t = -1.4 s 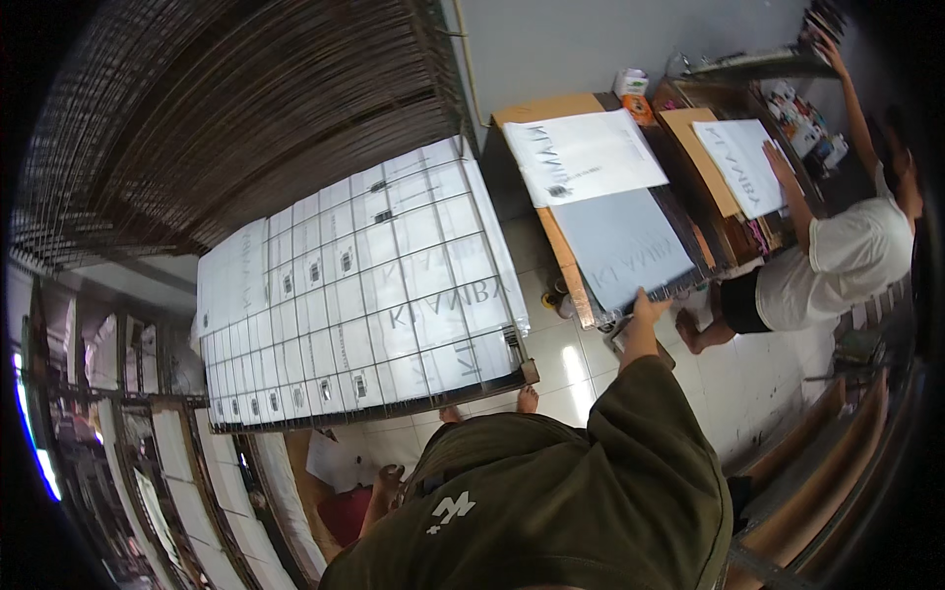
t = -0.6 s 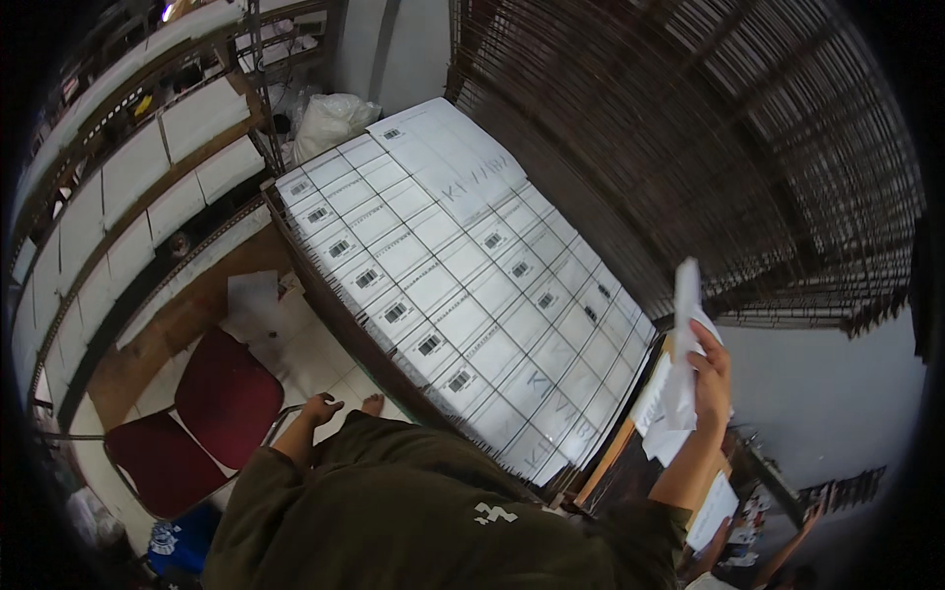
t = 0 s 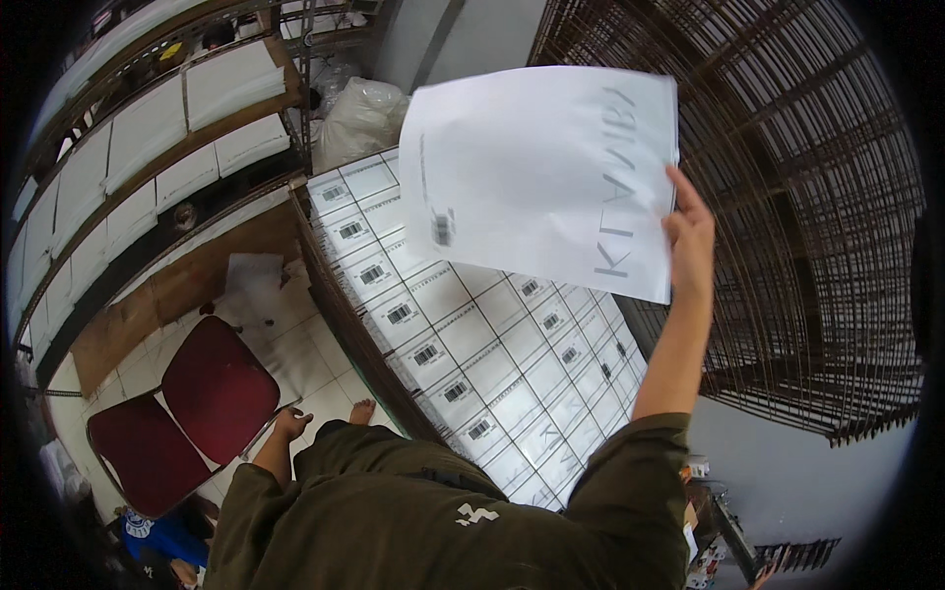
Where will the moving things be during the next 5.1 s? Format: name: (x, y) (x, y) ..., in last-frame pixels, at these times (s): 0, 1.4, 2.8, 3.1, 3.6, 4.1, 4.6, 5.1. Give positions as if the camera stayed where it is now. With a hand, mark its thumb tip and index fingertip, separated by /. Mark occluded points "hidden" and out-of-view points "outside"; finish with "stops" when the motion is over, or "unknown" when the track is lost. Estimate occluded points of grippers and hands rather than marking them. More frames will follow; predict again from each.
white KLAMBY printed sheet: (543, 177) (515, 216) (491, 173) stops
white KLAMBY printed sheet: hidden hidden (682, 563) (682, 563) (682, 563) (626, 542) (672, 526) (693, 427)
left hand: (311, 417)/(298, 414) (295, 428)/(282, 426) (311, 422)/(307, 421) (384, 433)/(372, 422) (391, 453)/(379, 440) (348, 446)/(337, 433) (374, 443)/(358, 427) (334, 433)/(317, 424)
right hand: (666, 225)/(665, 173) (555, 280)/(570, 265) (611, 458)/(624, 453) (573, 546)/(577, 547) (607, 543)/(603, 546) (586, 528)/(587, 530) (706, 516)/(720, 511) (718, 432)/(706, 410)

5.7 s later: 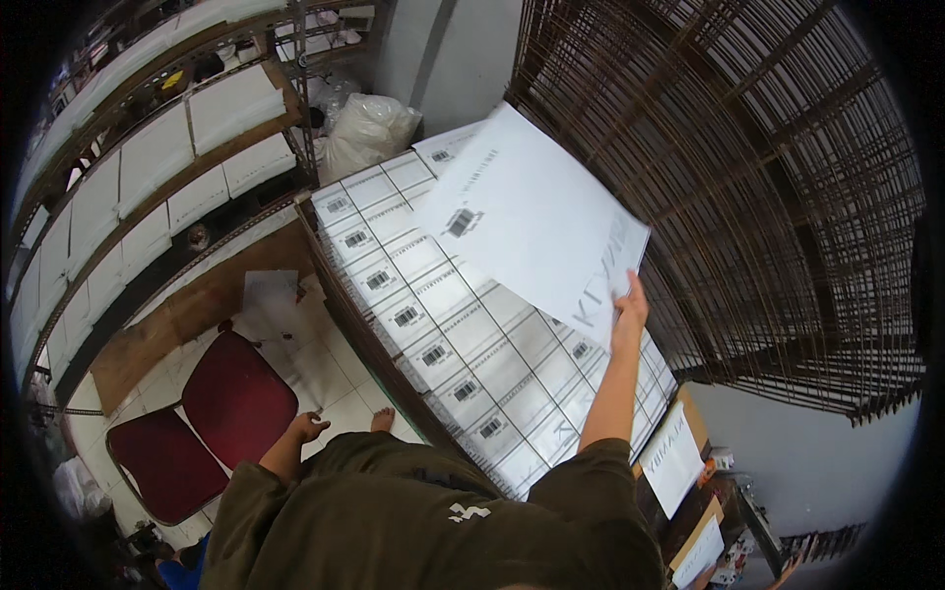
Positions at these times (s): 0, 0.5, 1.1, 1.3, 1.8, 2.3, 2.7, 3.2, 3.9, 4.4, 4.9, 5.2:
white KLAMBY printed sheet: (539, 224) (542, 243) (548, 248) (546, 248) (539, 247) (534, 237) stops
white KLAMBY printed sheet: hidden hidden hidden hidden hidden hidden (704, 556) (704, 556) (704, 556) (621, 538) (645, 562) (708, 492)
left hand: (329, 424)/(316, 418) (305, 432)/(292, 431) (311, 432)/(299, 430) (306, 433)/(296, 430) (292, 437)/(288, 433) (329, 448)/(330, 438) (403, 441)/(396, 434) (392, 447)/(390, 439) (381, 458)/(375, 446) (384, 450)/(372, 435) (387, 435)/(373, 420) (380, 433)/(366, 422)
right hand: (617, 304)/(629, 273) (582, 298)/(597, 282) (572, 305)/(587, 293) (572, 305)/(590, 292) (570, 308)/(588, 298) (637, 457)/(651, 448) (581, 536)/(591, 541) (572, 536)/(589, 539) (623, 553)/(622, 539) (583, 556)/(597, 535) (658, 548)/(667, 551) (728, 480)/(741, 458)

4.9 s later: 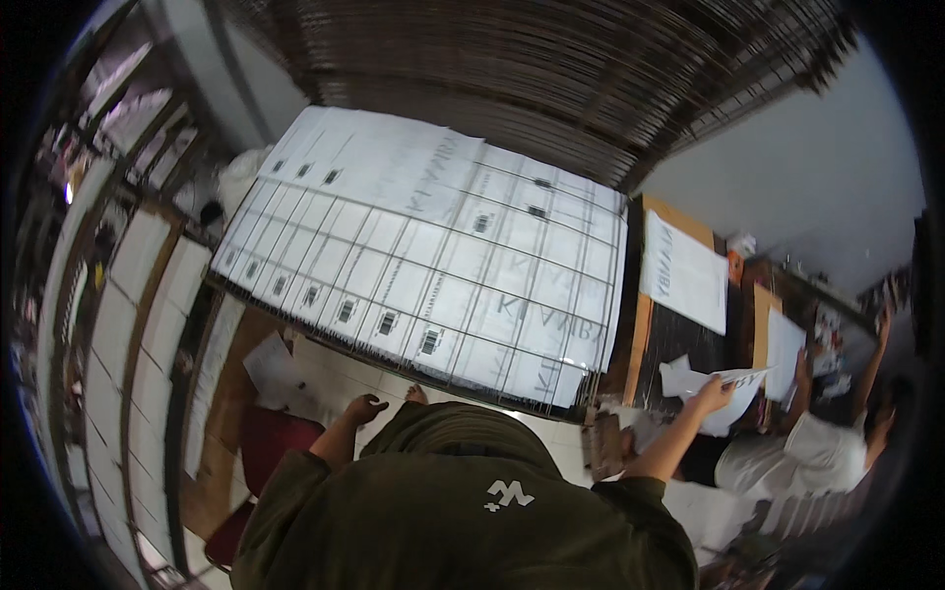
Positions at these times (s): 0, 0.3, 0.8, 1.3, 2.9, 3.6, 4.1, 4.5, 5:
white KLAMBY printed sheet: (719, 395) (713, 284) (429, 144) (423, 173) (436, 175) stops
white KLAMBY printed sheet: hidden hidden hidden hidden (781, 363) (781, 363) (701, 370) (682, 387) (705, 443)
left hand: (388, 406)/(375, 401) (386, 408)/(375, 407) (359, 423)/(349, 424) (355, 444)/(347, 447) (351, 437)/(344, 438) (387, 395)/(381, 387) (371, 419)/(362, 414) (371, 411)/(365, 409) (369, 399)/(362, 399)
right hand: (717, 374)/(732, 372) (710, 254)/(707, 219) (475, 103)/(405, 56) (503, 197)/(511, 167) (524, 212)/(530, 197) (673, 376)/(674, 386) (653, 376)/(638, 369) (651, 423)/(649, 437) (770, 431)/(784, 424)

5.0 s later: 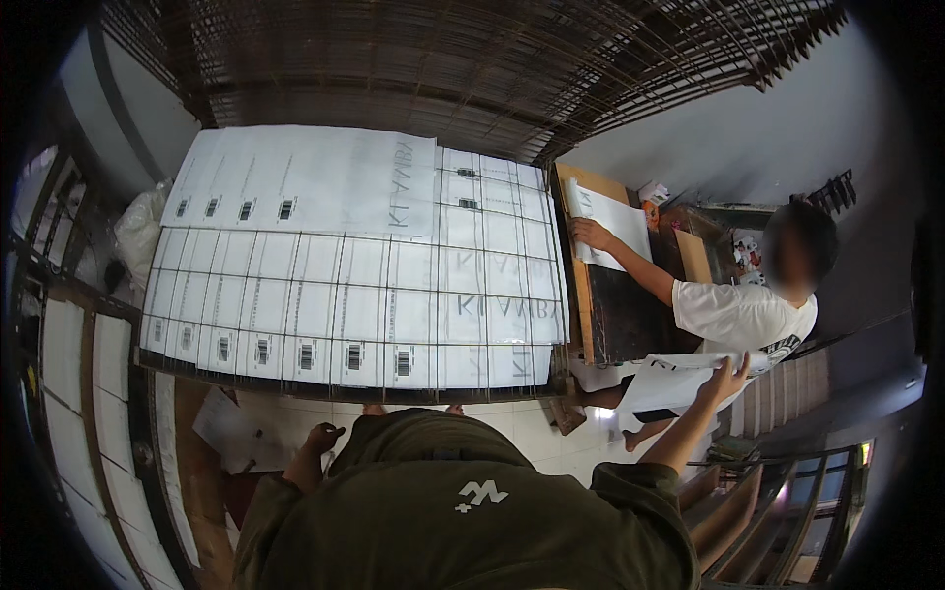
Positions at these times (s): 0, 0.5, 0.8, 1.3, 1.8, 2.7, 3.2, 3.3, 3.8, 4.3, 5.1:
white KLAMBY printed sheet: (682, 383) (669, 315) (568, 275) (419, 187) (407, 182) (399, 183) stops
left hand: (343, 430)/(333, 431) (353, 441)/(344, 444) (360, 448)/(352, 453) (387, 471)/(378, 477) (423, 519)/(415, 526) (413, 498)/(401, 505) (363, 452)/(352, 456) (357, 449)/(345, 451) (325, 466)/(323, 475) (319, 446)/(311, 444) (395, 442)/(397, 432)
right hand: (732, 359)/(741, 351) (731, 247)/(718, 214) (689, 257)/(618, 215) (523, 186)/(518, 152) (465, 201)/(466, 177) (500, 197)/(512, 180) (537, 288)/(549, 272) (528, 296)/(541, 280) (564, 330)/(580, 317) (564, 345)/(583, 340) (565, 349)/(578, 346)

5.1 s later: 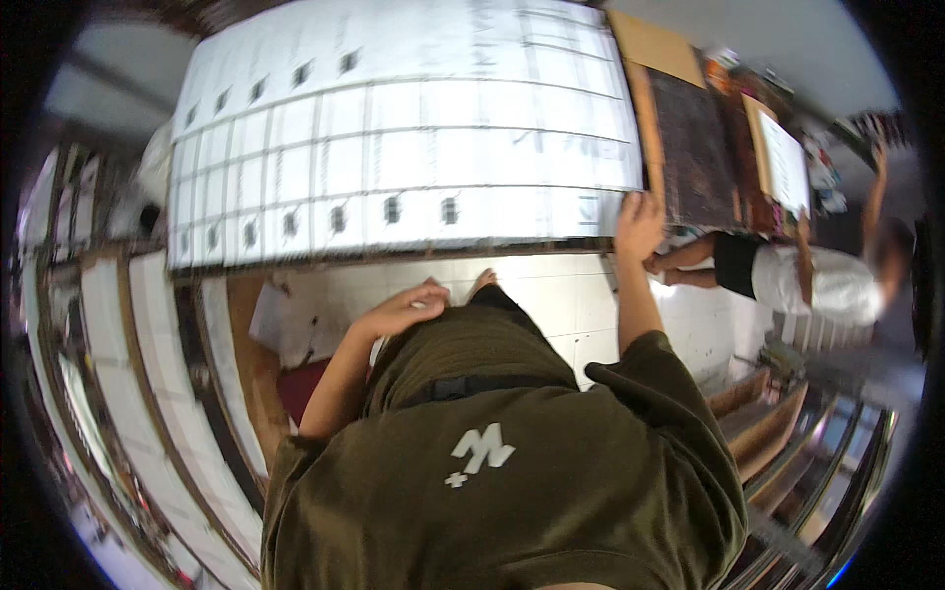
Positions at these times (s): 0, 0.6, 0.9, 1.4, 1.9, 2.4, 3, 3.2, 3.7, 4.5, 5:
white KLAMBY printed sheet: hidden (798, 168) (798, 168) (798, 168) (798, 168) (798, 168) (798, 168) (798, 168) (798, 168) (708, 161) (739, 88)
left hand: (443, 306)/(447, 295) (439, 312)/(451, 306) (354, 320)/(348, 314) (393, 300)/(388, 293) (390, 302)/(379, 301) (478, 281)/(466, 274) (449, 321)/(437, 318) (457, 313)/(446, 309) (443, 314)/(429, 313) (474, 323)/(453, 323) (445, 318)/(427, 319)
right hand: (634, 197)/(648, 196) (625, 192)/(643, 191) (626, 197)/(644, 196) (627, 197)/(649, 195) (622, 213)/(638, 197) (623, 218)/(627, 189) (622, 218)/(624, 192) (633, 208)/(638, 189) (706, 164)/(711, 169) (720, 160)/(726, 152) (753, 85)/(699, 39)

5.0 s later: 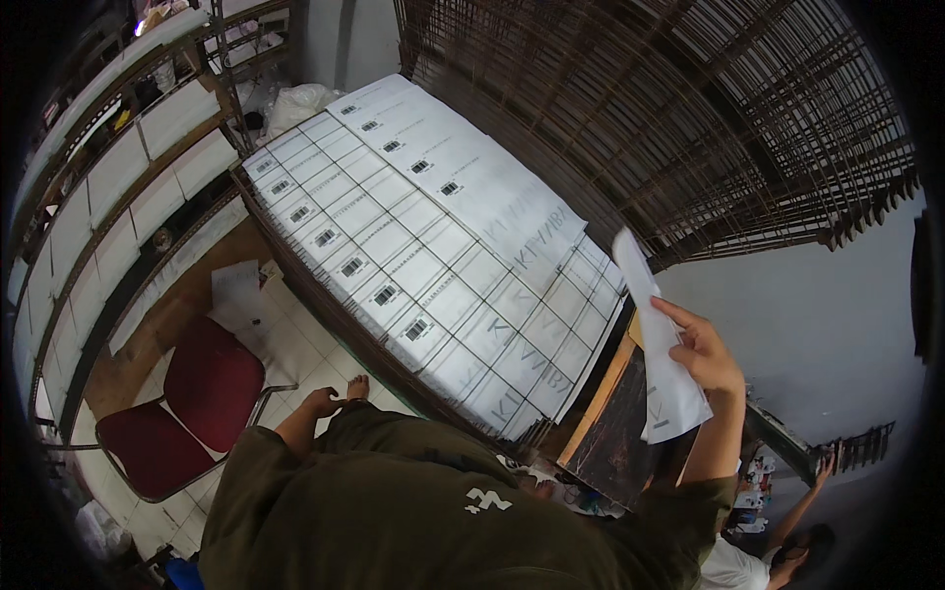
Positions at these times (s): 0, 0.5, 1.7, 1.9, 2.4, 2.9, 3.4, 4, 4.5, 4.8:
white KLAMBY printed sheet: (660, 347) (566, 217) (544, 242) stops
left hand: (346, 405)/(334, 396) (333, 405)/(320, 399) (330, 409)/(316, 402) (326, 422)/(316, 418) (336, 419)/(335, 409) (359, 394)/(348, 395) (372, 414)/(365, 412) (370, 425)/(359, 416) (376, 420)/(368, 410) (357, 415)/(356, 411)
right hand: (681, 357)/(657, 309) (671, 268)/(685, 221) (587, 281)/(605, 268) (575, 293)/(593, 279) (613, 422)/(623, 421) (567, 446)/(588, 448) (563, 449)/(587, 449) unknown

